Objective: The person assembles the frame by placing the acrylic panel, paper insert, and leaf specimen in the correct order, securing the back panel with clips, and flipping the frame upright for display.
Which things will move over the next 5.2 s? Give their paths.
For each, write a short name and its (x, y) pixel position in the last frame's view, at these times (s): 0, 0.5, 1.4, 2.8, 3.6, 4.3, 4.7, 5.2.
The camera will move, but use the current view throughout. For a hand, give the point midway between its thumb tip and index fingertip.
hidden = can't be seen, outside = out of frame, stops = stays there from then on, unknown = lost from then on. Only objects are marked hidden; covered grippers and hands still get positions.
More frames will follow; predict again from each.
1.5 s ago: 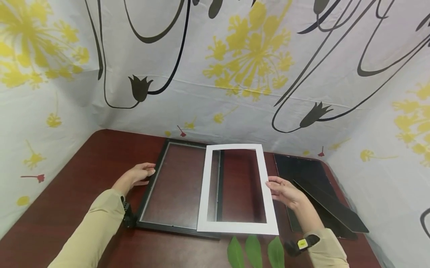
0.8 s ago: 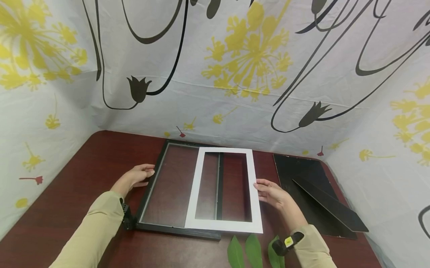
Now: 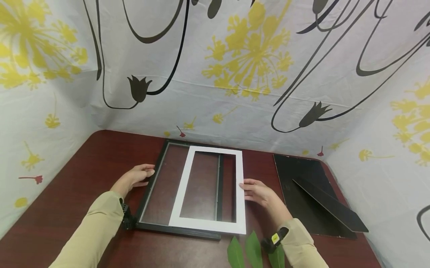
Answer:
white paper mat insert: (210, 186) (201, 185) (190, 183) (184, 184) (184, 184) (184, 184) (194, 184) (201, 182)
black picture frame with clear pane: (185, 186) (185, 186) (185, 186) (185, 186) (185, 186) (185, 185) (194, 185) (202, 183)
left hand: (157, 169) (158, 170) (157, 170) (158, 170) (161, 170) (158, 170) (167, 169) (175, 169)
right hand: (243, 184) (235, 183) (223, 181) (223, 180) (225, 181) (229, 188) (234, 187) (245, 202)

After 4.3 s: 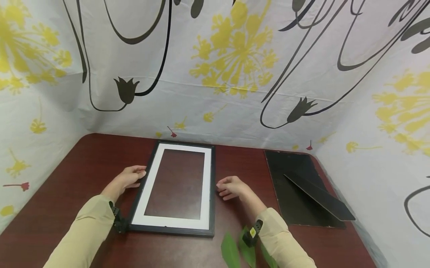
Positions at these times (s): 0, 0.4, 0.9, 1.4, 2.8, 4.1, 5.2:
white paper mat insert: (177, 184) (186, 183) (193, 182) stops
black picture frame with clear pane: (177, 185) (186, 184) (193, 182) stops
green leaf: (230, 252) (230, 252) (230, 252) (230, 252) (231, 222) (211, 186) (194, 169)
left hand: (150, 171) (158, 169) (166, 169) stops
right hand: (221, 185) (226, 184) (236, 198) (241, 223) (242, 207) (222, 175) (203, 158)

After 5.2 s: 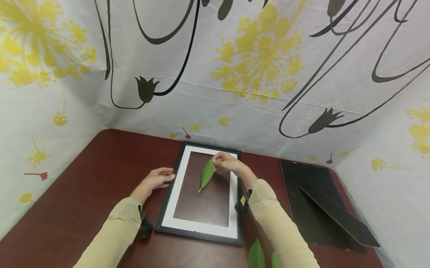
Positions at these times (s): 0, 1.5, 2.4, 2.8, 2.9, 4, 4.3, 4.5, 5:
green leaf: (208, 173) (199, 166) stops
right hand: (217, 163) (209, 155) (222, 167) (229, 173) (232, 176) (257, 209) (258, 221) (259, 231) (262, 244)

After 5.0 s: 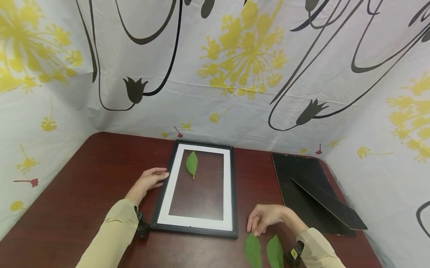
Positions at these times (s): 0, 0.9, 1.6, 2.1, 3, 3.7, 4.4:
green leaf: (253, 251) (251, 222) (242, 200) (232, 187) (219, 166) (214, 167) (213, 166)
right hand: (256, 235) (254, 207) (246, 187) (237, 175) (225, 155) (216, 155) (223, 156)

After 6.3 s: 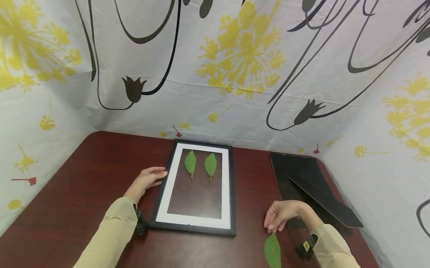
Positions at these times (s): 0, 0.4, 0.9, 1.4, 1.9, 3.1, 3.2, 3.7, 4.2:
green leaf: (272, 252) (273, 253) (270, 245) (263, 227) (245, 209) (205, 190) (203, 189) (200, 189) (200, 189)
right hand: (271, 229) (272, 236) (268, 229) (262, 212) (245, 194) (205, 175) (203, 175) (200, 174) (205, 169)

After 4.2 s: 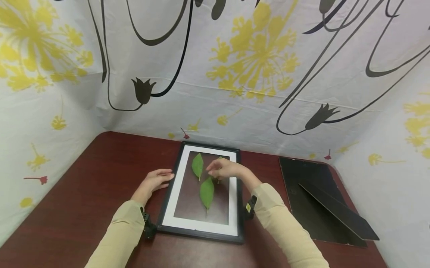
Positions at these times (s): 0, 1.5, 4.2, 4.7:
right hand: (212, 173) (290, 188) unknown

